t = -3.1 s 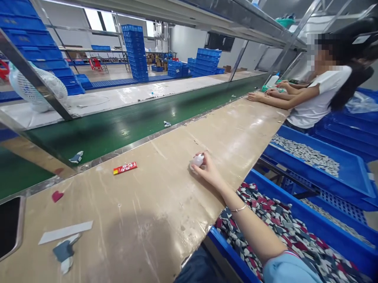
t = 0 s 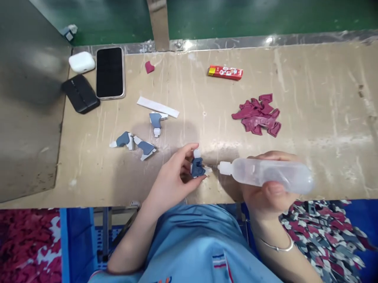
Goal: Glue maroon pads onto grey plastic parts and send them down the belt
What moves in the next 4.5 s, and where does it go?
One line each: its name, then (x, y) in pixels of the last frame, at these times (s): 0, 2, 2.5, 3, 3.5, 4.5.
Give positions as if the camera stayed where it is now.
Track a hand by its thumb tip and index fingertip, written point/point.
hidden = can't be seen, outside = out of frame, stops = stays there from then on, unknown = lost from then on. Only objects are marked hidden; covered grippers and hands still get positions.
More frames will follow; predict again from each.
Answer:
translucent glue bottle: (269, 174) hidden (281, 190) (296, 187) (321, 146) (321, 146)

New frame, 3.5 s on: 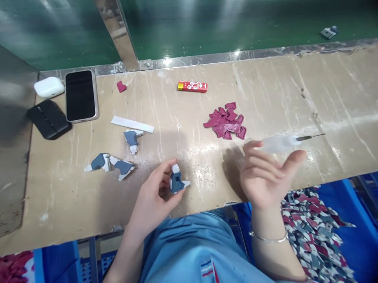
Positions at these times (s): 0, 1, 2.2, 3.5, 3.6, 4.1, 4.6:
grey and white plastic part: (177, 180) (182, 174) (183, 177) (181, 179) (183, 182) (180, 181) (185, 178)
maroon pad: hidden (187, 170) (187, 177) (183, 184) (181, 186) (178, 186) (182, 180)
left hand: (179, 186)/(176, 162) (179, 187)/(176, 157) (178, 188)/(179, 161) (184, 194)/(172, 163) (183, 195)/(172, 164) (184, 195)/(172, 167) (189, 190)/(177, 168)
right hand: (209, 160)/(206, 149) (189, 181)/(175, 182) (184, 187)/(174, 181) (187, 194)/(177, 194) (187, 195)/(189, 187) (186, 196)/(191, 200) (188, 192)/(198, 193)

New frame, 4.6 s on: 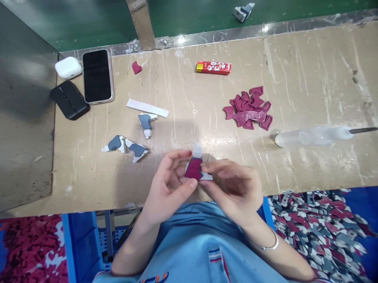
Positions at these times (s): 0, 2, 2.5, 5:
grey and white plastic part: (196, 167) (328, 169) stops
grey and white plastic part: (243, 12) outside (280, 78) (183, 165)
maroon pad: (193, 168) (336, 170) stops
left hand: (205, 176)/(193, 154) (213, 16)/(187, 37) (219, 121)/(203, 95) (200, 177)/(199, 146)
right hand: (203, 179)/(214, 179) outside/(369, 166) (365, 132)/(289, 131) unknown

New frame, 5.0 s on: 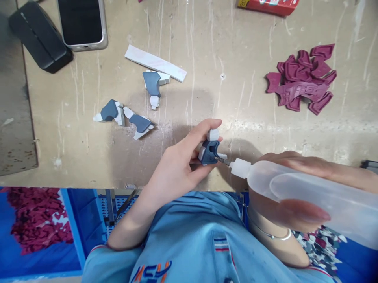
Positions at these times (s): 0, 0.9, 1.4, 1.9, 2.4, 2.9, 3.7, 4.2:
translucent glue bottle: hidden hidden hidden (336, 192) outside stops
grey and white plastic part: (210, 150) (210, 150) (211, 151) (209, 152) (207, 158) (206, 157) (210, 149) (207, 149)
left hand: (217, 165)/(222, 125) (217, 163)/(221, 124) (217, 165)/(221, 128) (216, 164)/(219, 128) (217, 166)/(215, 135) (214, 167)/(213, 134) (218, 160)/(214, 122) (212, 163)/(215, 125)

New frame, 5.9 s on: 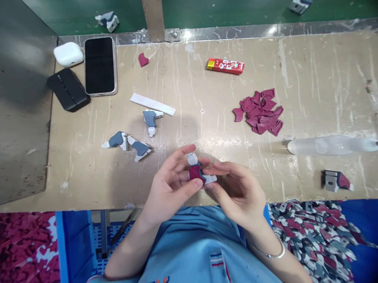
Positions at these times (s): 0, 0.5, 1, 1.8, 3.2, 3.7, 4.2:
translucent glue bottle: (330, 145) (330, 145) (330, 145) (330, 145) (330, 145) (330, 138) (286, 175)
grey and white plastic part: (198, 171) (195, 173) (191, 177) (206, 178) (312, 173) stops
grey and white plastic part: (300, 5) (300, 5) (300, 5) (300, 5) (207, 4) (227, 169) (201, 167)
maroon pad: (196, 173) (190, 176) (188, 180) hidden (311, 176) stops
left hand: (207, 179)/(196, 147) (208, 185)/(198, 152) (208, 192)/(198, 158) (212, 190)/(208, 164) (207, 32)/outside (189, 172)/(182, 139) (200, 179)/(201, 147)
right hand: (204, 182)/(209, 166) (205, 187)/(210, 184) (204, 191)/(208, 196) (206, 186)/(212, 176) outside/(374, 190) (364, 139)/(333, 126) (264, 178)/(252, 161)

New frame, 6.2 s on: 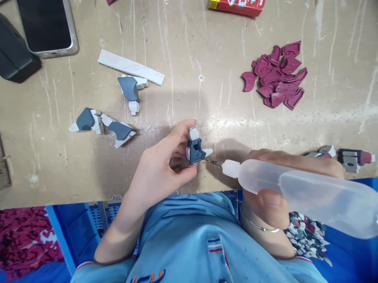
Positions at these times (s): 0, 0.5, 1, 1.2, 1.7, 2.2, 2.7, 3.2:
translucent glue bottle: (307, 193) (326, 157) (346, 122) (353, 108) (363, 103) stops
maroon pad: (248, 81) (248, 81) (248, 81) (248, 81) (244, 79) (239, 88) (193, 166) (198, 154)

